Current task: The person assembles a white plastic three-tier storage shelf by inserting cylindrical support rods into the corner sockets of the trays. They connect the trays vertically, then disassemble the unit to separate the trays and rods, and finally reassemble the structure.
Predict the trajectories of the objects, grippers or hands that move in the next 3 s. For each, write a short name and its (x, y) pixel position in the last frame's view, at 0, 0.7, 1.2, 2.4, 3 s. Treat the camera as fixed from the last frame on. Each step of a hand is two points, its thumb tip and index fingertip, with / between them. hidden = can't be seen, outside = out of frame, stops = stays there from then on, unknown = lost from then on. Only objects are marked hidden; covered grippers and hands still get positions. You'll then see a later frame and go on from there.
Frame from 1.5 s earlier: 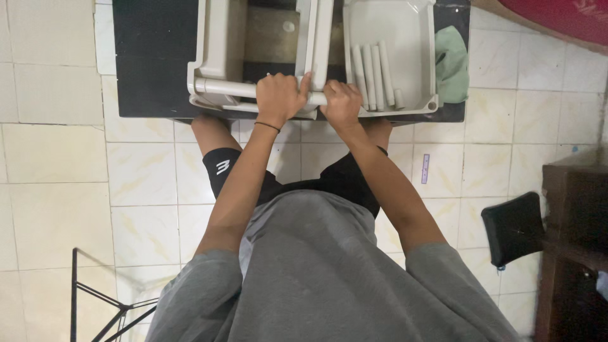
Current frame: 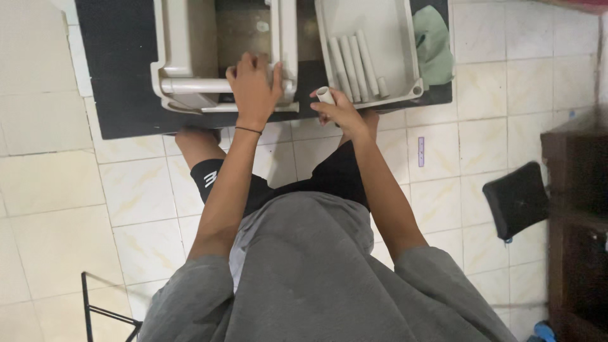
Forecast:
white plastic two-tray shelf assembly: (226, 52) (220, 48) (220, 48) (221, 60) (212, 72)
short white plastic tube: (325, 97) (396, 87) (386, 86) stops
left hand: (279, 63)/(266, 57) (364, 104)/(364, 86) (370, 102)/(368, 79) (265, 131)/(253, 128) (243, 129)/(245, 127)
right hand: (314, 106)/(313, 97) (389, 96)/(395, 89) (383, 96)/(388, 91) (290, 125)/(291, 108) (285, 136)/(282, 128)

